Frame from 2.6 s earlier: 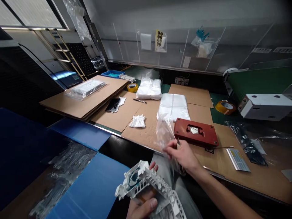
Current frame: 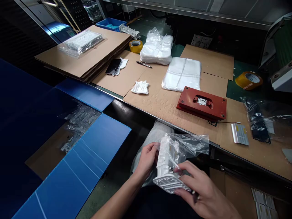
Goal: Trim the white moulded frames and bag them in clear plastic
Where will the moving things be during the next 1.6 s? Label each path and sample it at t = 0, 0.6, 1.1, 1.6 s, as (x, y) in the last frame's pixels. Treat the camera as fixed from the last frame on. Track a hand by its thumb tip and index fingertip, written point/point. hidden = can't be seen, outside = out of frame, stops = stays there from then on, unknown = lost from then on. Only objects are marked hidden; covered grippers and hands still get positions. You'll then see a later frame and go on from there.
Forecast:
white moulded plastic frame: (168, 164) (186, 152) (187, 158) (182, 164)
clear plastic bag: (182, 151) (185, 149) (187, 154) (181, 164)
cream utility knife: (195, 196) (212, 176) (213, 181) (211, 183)
left hand: (160, 143)/(162, 151) (193, 166)/(187, 180) (191, 170)/(186, 180) (171, 144)/(180, 152)
right hand: (180, 191)/(177, 191) (197, 171)/(194, 162) (196, 171)/(192, 159) (191, 183)/(186, 179)

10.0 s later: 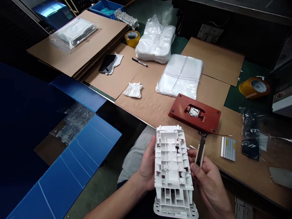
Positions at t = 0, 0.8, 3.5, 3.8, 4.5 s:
cream utility knife: (200, 153) (208, 148) (182, 163) (181, 162) (190, 152)
white moulded plastic frame: (173, 170) (169, 149) hidden hidden (145, 140)
left hand: (155, 136)/(190, 149) (174, 171)/(168, 133) unknown
right hand: (189, 162)/(186, 153) (198, 146)/(194, 145) (197, 175)/(186, 163) (197, 173)/(185, 160) (204, 167)/(193, 153)

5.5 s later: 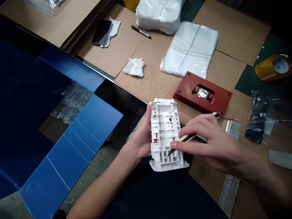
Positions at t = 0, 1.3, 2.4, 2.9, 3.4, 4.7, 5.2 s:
cream utility knife: (190, 136) (181, 134) (196, 128) (194, 136) (191, 141) (190, 142) (187, 142)
white moulded plastic frame: (166, 135) (167, 138) (157, 120) (151, 118) (140, 111) stops
left hand: (150, 106)/(175, 114) (155, 110)/(179, 119) (159, 113)/(162, 108) (157, 117)/(153, 106) (156, 118)/(143, 96) (156, 119)/(142, 95) (156, 118)/(140, 97)
right hand: (193, 143)/(173, 146) (175, 187)/(161, 164) (192, 123)/(189, 116) (194, 127)/(190, 124) (180, 142)/(183, 127) (178, 143)/(182, 128) (174, 146)/(180, 127)

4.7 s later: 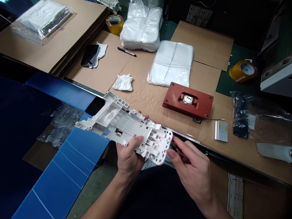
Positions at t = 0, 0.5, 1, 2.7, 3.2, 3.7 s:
cream utility knife: (179, 150) (177, 151) (174, 155) (202, 132) (190, 142) (185, 139)
white moulded plastic frame: (128, 128) (127, 128) (127, 128) (159, 176) (162, 173) (168, 169)
left hand: (144, 133)/(130, 112) (144, 132)/(128, 113) (141, 133)/(124, 114) (145, 140)/(179, 164) (147, 140)/(180, 163) (156, 141)/(176, 160)
right hand: (169, 153)/(171, 137) (164, 157)/(169, 137) (161, 160)/(166, 141) (184, 155)/(177, 140) (183, 149)/(180, 142) (175, 141)/(177, 147)

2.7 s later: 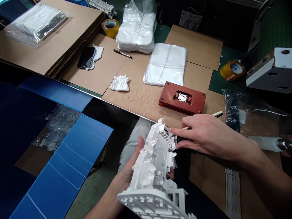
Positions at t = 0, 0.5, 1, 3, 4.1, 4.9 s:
cream utility knife: (194, 125) (184, 135) (179, 133) (230, 194) hidden (183, 144)
white moulded plastic frame: (155, 167) (158, 164) (163, 160) hidden (162, 146) (162, 150)
silver metal plate with yellow strips: (215, 125) (215, 125) (215, 125) (215, 125) (170, 138) (164, 142)
left hand: (141, 135)/(174, 156) (144, 134)/(175, 155) (151, 134)/(171, 152) unknown
right hand: (178, 147)/(172, 134) (178, 142)/(175, 136) (170, 136)/(173, 141) (219, 183)/(218, 185) (167, 143)/(171, 133) (168, 142)/(170, 139)

